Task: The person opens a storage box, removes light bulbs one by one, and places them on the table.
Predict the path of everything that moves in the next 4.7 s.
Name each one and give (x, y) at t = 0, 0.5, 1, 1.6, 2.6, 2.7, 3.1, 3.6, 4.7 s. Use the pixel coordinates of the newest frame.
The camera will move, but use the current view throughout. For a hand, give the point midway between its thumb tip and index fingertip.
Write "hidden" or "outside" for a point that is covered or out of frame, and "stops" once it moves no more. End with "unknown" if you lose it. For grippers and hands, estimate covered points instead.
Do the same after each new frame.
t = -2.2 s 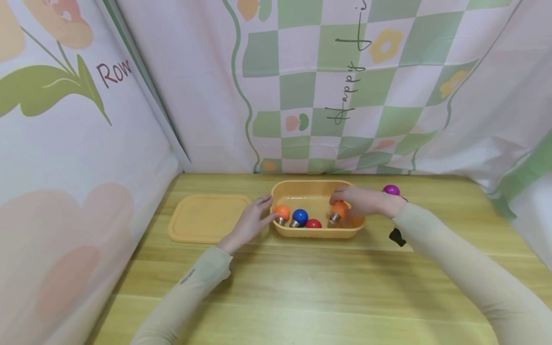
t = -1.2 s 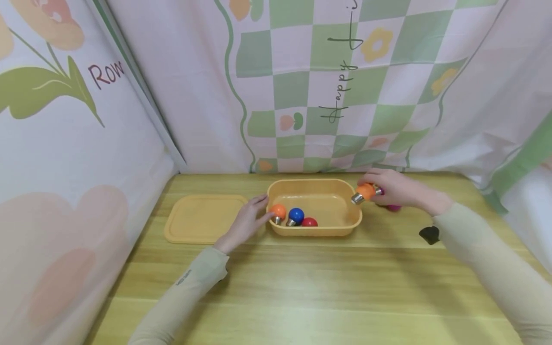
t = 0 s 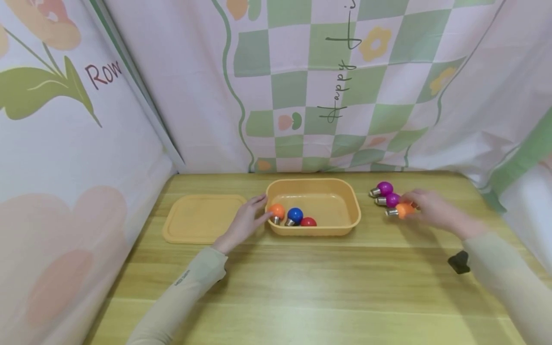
right hand: (412, 211) (411, 212) (408, 213) (408, 213) (410, 213) (408, 211) (393, 202) (356, 202) (322, 216)

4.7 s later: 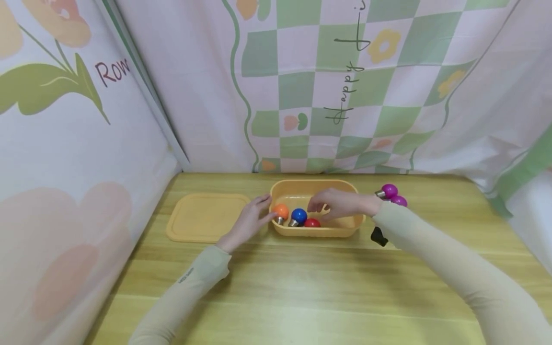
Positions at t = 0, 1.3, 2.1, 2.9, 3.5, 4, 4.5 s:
red light bulb: (312, 223) (314, 222) (315, 221) (338, 211) (363, 206) (381, 208) (397, 220)
right hand: (327, 217) (326, 223) (327, 221) (349, 211) (375, 208) (394, 209) (410, 222)

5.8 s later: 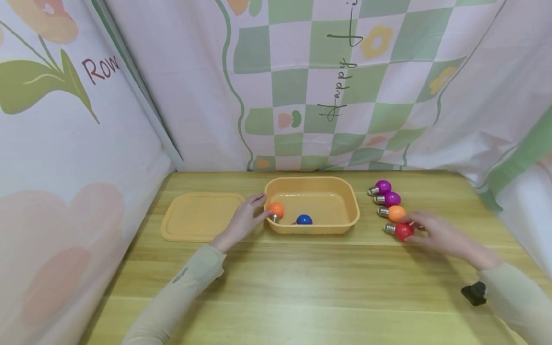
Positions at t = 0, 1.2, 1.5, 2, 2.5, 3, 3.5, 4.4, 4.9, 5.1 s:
right hand: (414, 233) (416, 229) (417, 228) (417, 227) (408, 212) (373, 199) (342, 202) (315, 215) (314, 219) (313, 220)

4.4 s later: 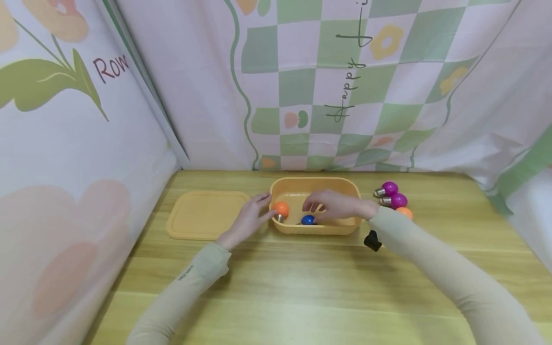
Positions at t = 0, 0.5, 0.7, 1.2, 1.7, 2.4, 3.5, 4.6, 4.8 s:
blue light bulb: (308, 220) (308, 220) (308, 220) (309, 218) (323, 213) (348, 208) (383, 215) (416, 242) (418, 248)
right hand: (321, 215) (319, 220) (319, 221) (322, 218) (335, 212) (361, 208) (396, 218) (429, 244) (429, 249)

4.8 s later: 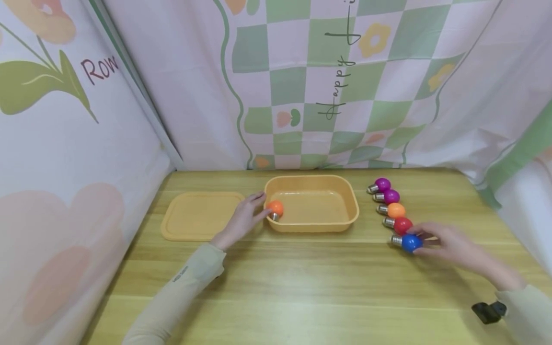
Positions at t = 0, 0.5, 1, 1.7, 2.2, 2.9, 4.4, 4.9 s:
right hand: (421, 244) (424, 245) (424, 243) (428, 243) (430, 231) (381, 206) (295, 202) (289, 207)

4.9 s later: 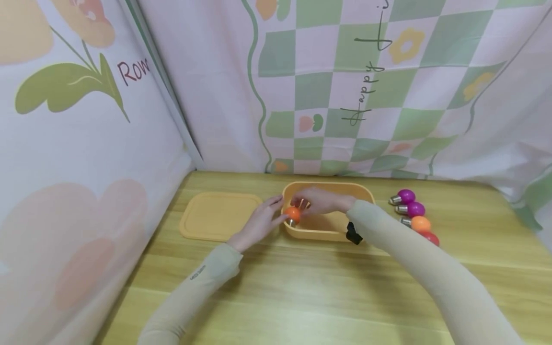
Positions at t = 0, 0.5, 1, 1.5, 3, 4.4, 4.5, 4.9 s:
orange light bulb: (293, 215) (295, 218) (297, 218) (310, 213) (365, 219) (416, 254) (418, 257) (429, 273)
right hand: (307, 212) (310, 216) (309, 217) (322, 213) (378, 221) (432, 258) (434, 262) (444, 278)

